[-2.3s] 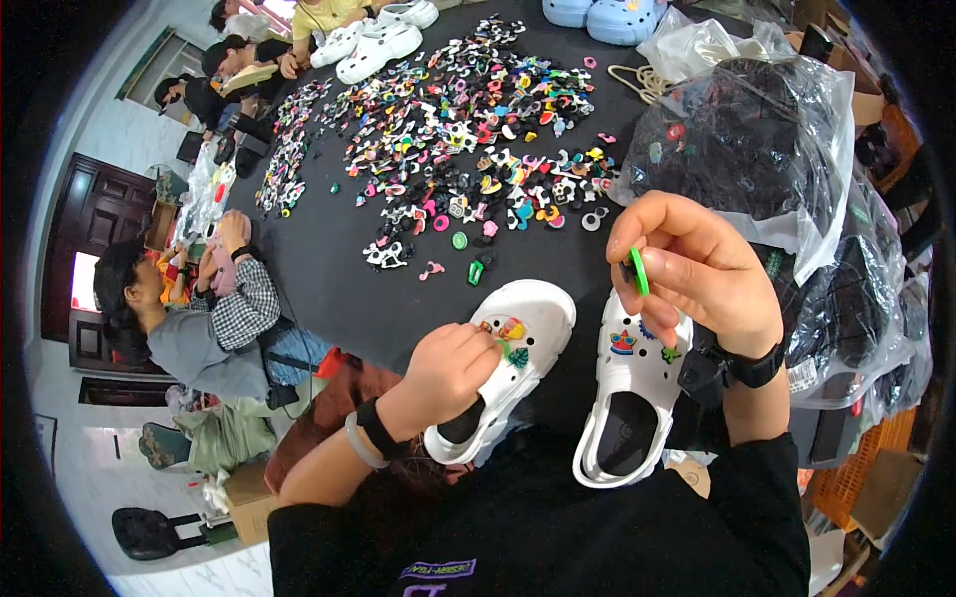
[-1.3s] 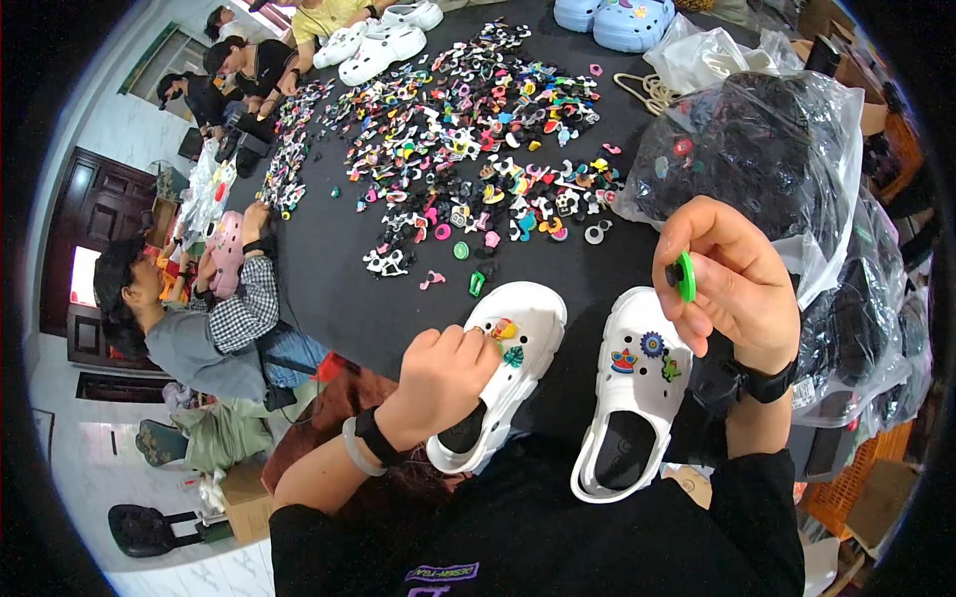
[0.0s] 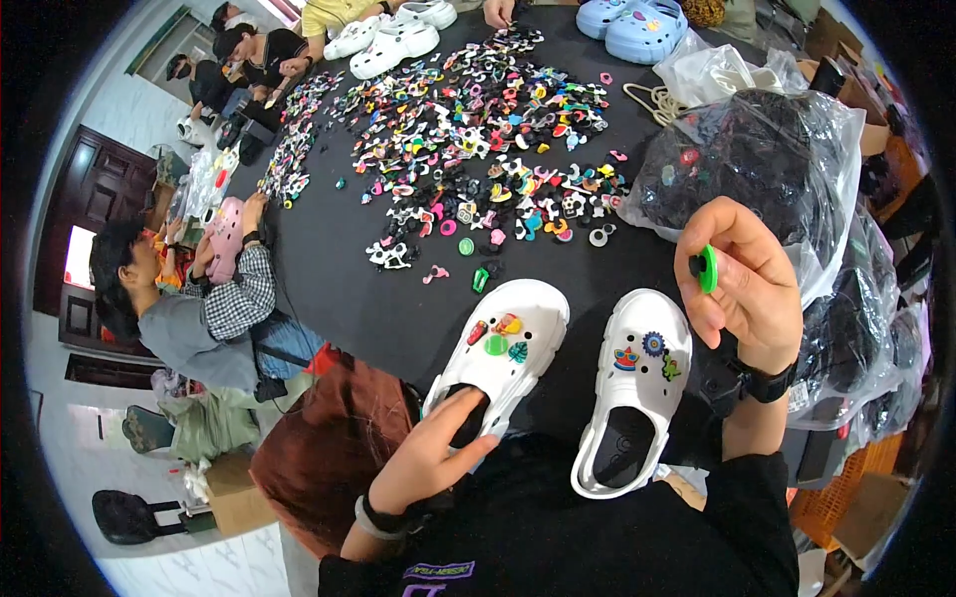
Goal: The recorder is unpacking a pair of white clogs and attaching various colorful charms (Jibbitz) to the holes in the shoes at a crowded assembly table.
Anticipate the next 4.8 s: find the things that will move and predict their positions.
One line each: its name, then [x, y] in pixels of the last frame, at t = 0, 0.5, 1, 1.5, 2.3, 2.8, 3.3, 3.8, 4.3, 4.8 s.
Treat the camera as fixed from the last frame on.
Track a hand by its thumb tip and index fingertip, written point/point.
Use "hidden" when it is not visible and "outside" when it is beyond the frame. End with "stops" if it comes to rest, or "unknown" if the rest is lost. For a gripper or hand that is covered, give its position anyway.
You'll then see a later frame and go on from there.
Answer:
white clog with leaf and snack charms: [497, 363] [483, 344] [516, 359] [500, 351] stops
white clog with blue gear charm: [633, 391] [633, 391] [633, 391] [643, 400] [574, 414] [574, 415] [567, 420] [571, 455] [532, 462] [520, 452]
round green charm: [707, 269] [706, 271] [671, 379] [666, 372] [641, 396] [611, 392] [605, 394] [563, 469] [516, 506] [508, 494]
left hand: [492, 439]/[482, 400] [471, 425]/[483, 400] [504, 415]/[492, 409] [604, 413]/[604, 396] [521, 407]/[531, 392] [537, 465]/[542, 428] [580, 408]/[584, 380] [552, 483]/[557, 444] [524, 519]/[534, 482] [522, 517]/[536, 482]
right hand: [718, 247]/[677, 240] [719, 251]/[678, 242] [662, 375]/[647, 373] [643, 362]/[637, 346] [631, 389]/[605, 375] [610, 391]/[591, 380] [588, 387]/[584, 377] [612, 450]/[601, 424] [591, 553]/[563, 520] [585, 553]/[551, 504]

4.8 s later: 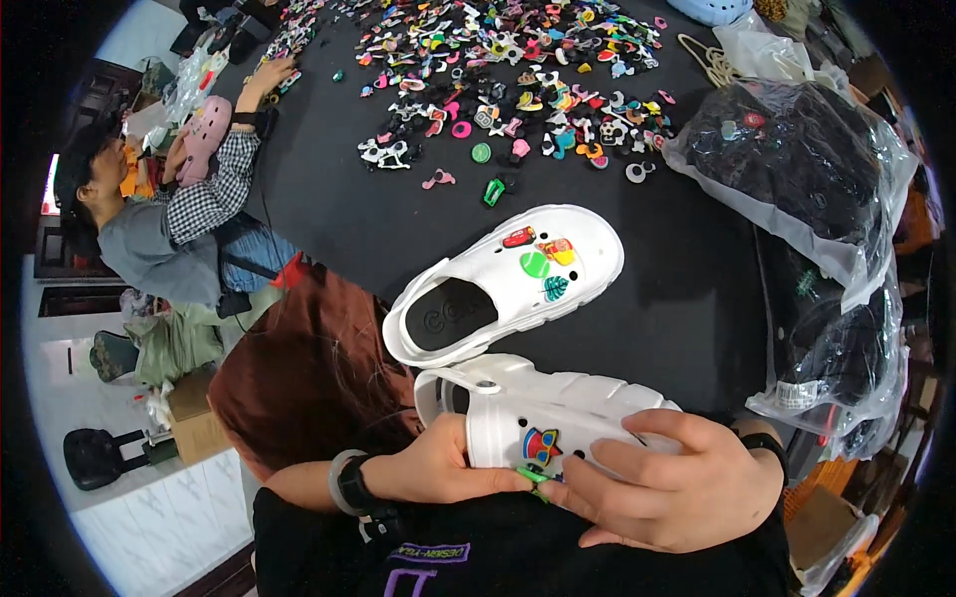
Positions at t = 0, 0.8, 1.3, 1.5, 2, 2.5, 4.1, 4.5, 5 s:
white clog with leaf and snack charms: [505, 284] [505, 284] [505, 284] [505, 284] [515, 275] [528, 262] [522, 231] stops
white clog with blue gear charm: [550, 418] [565, 411] [622, 365] [633, 364] [666, 369] [664, 363] [409, 311] [407, 307] [414, 310]
round green charm: [533, 475] [551, 456] [636, 373] [650, 366] [678, 372] [669, 359] [425, 334] stops
left hand: [521, 485]/[538, 443] [540, 456]/[554, 408] [539, 349]/[591, 334] [536, 385]/[566, 346] [483, 373]/[479, 314] [529, 338]/[564, 292] [454, 269]/[472, 250] [450, 270]/[480, 240] [446, 269]/[480, 233]
right hand: [596, 537]/[569, 481] [623, 528]/[603, 481] [701, 476]/[697, 399] [716, 471]/[716, 387] [768, 442]/[783, 351] [770, 442]/[790, 349] [777, 336]/[757, 354] [745, 341]/[732, 354] [740, 342]/[724, 357]

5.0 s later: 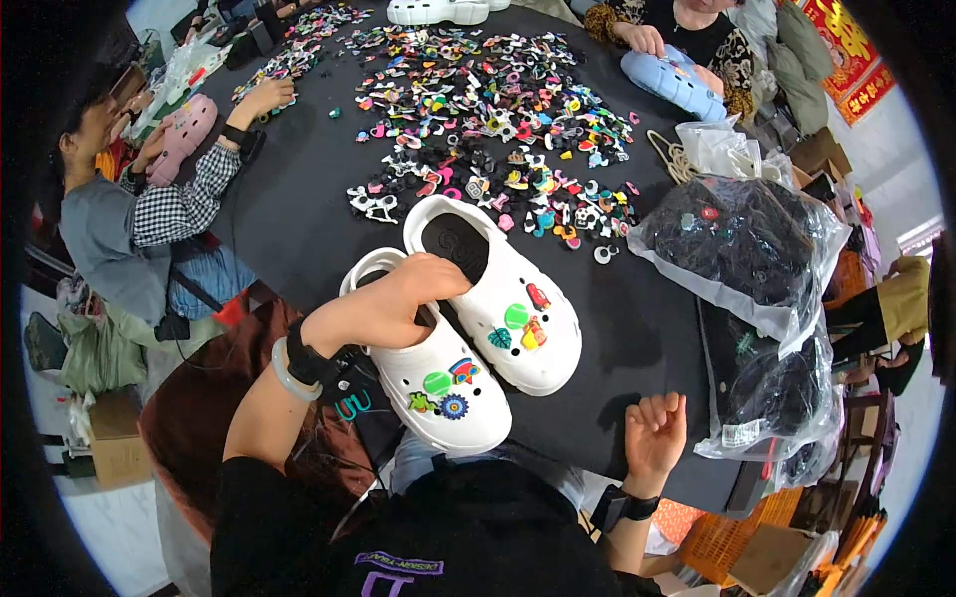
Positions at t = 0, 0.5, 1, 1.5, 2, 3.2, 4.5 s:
white clog with leaf and snack charms: [499, 298] [497, 299] [498, 299] [498, 298] [500, 301] [236, 183] [237, 182]
white clog with blue gear charm: [429, 361] [426, 365] [420, 362] [425, 362] [446, 355] [290, 182] [327, 161]
left hand: [429, 327]/[469, 296] [437, 328]/[472, 296] [436, 327]/[470, 297] [438, 332]/[472, 298] [430, 328]/[433, 313] [261, 172]/[245, 190] [477, 354]/[476, 321]
right hand: [686, 397]/[674, 409] [685, 396]/[674, 410] [686, 396]/[675, 411] [686, 395]/[675, 411] [681, 400]/[666, 418] [668, 400]/[655, 411] [782, 412]/[782, 385]

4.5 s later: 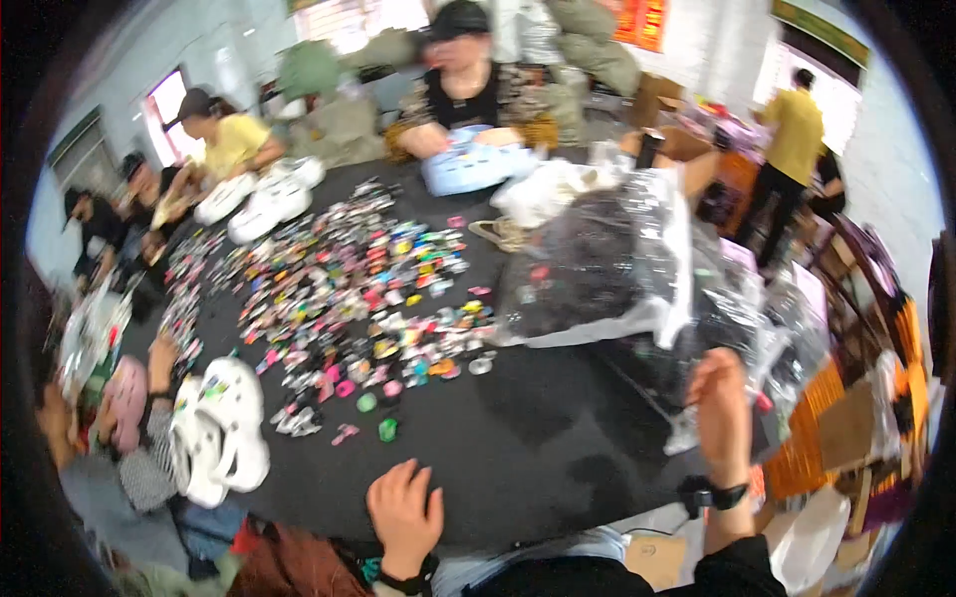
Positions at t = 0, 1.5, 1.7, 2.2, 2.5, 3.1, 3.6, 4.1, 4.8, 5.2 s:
clear plastic shoe bag: [597, 269] [611, 334] [605, 364] [566, 438] [548, 447] [511, 425] [508, 408] [511, 407] [523, 403] [531, 400]
pair of black clogs with charms: [589, 269] [590, 325] [589, 350] [559, 442] [549, 439] [502, 419] [500, 400] [503, 399] [513, 399] [520, 397]
left hand: [439, 494]/[423, 471] [446, 491]/[436, 472] [441, 492]/[434, 473] [455, 530]/[452, 527] [433, 531]/[423, 528] [451, 551]/[437, 546] [430, 549]/[435, 571] [428, 547]/[427, 570] [405, 528]/[405, 553] [409, 528]/[405, 552]
right hand: [722, 378]/[710, 355] [669, 324]/[670, 292] [644, 416]/[657, 396] [515, 576]/[510, 562] [507, 588]/[500, 579] [510, 565]/[530, 558] [452, 566]/[461, 581] [457, 546]/[468, 568] [591, 513]/[595, 533] [641, 500]/[652, 523]

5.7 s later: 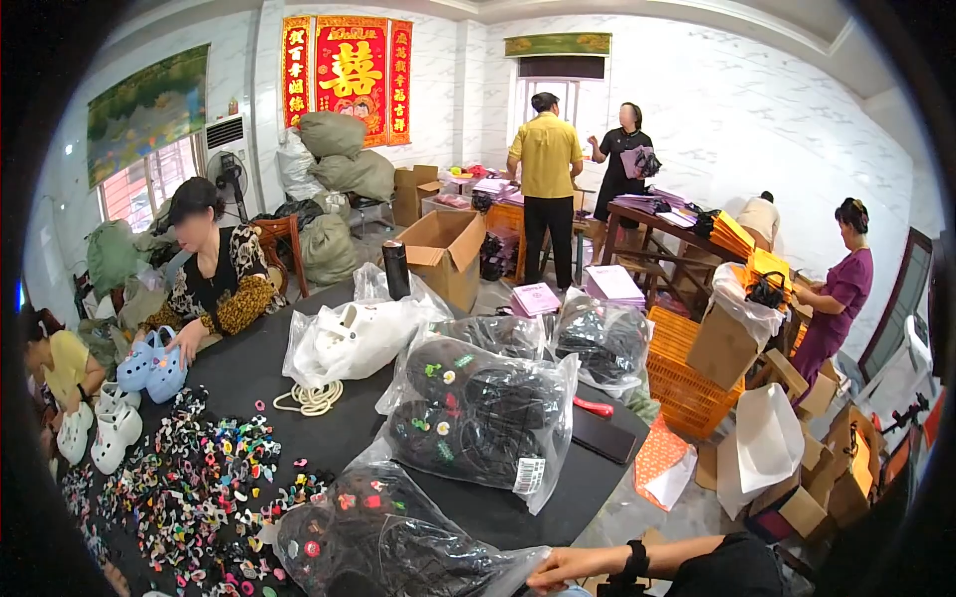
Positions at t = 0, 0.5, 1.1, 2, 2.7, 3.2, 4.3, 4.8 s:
clear plastic shoe bag: [391, 537] [390, 533] [392, 534] [389, 535] [387, 544] [377, 572] outside outside
pair of black clogs with charms: [381, 540] [382, 536] [384, 537] [384, 538] [381, 545] [377, 572] outside outside
right hand: [529, 586]/outside outside outside outside outside outside [483, 480]/[450, 507] [413, 554]/[421, 560]

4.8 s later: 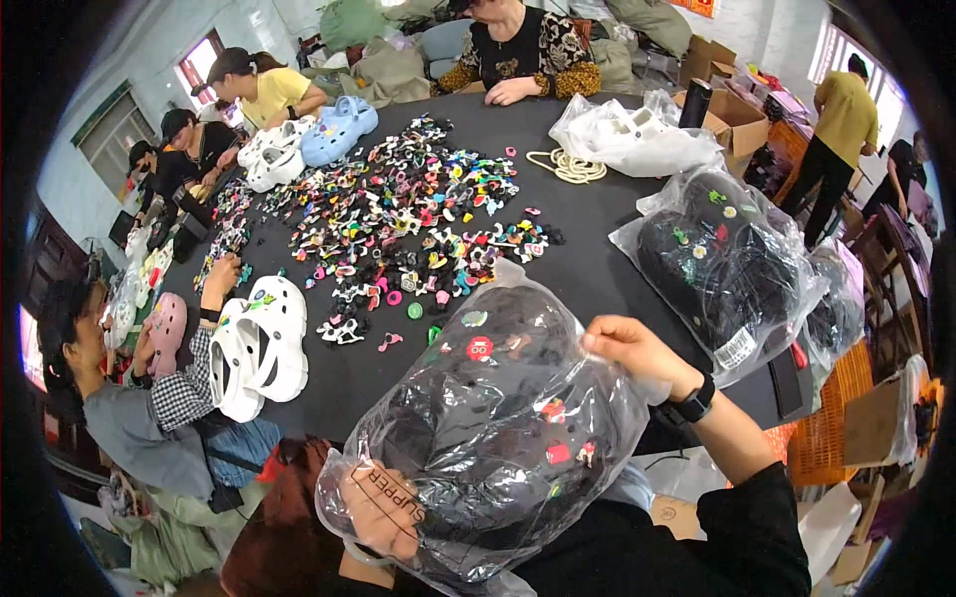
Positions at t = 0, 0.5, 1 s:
clear plastic shoe bag: [493, 433] [572, 368] [598, 370]
pair of black clogs with charms: [490, 440] [476, 447] [426, 477]
left hand: [411, 518]/[391, 492] [383, 520]/[383, 504] [289, 554]/[306, 537]
right hand: [587, 344]/[588, 356] [719, 237]/[708, 237] [753, 228]/[741, 223]

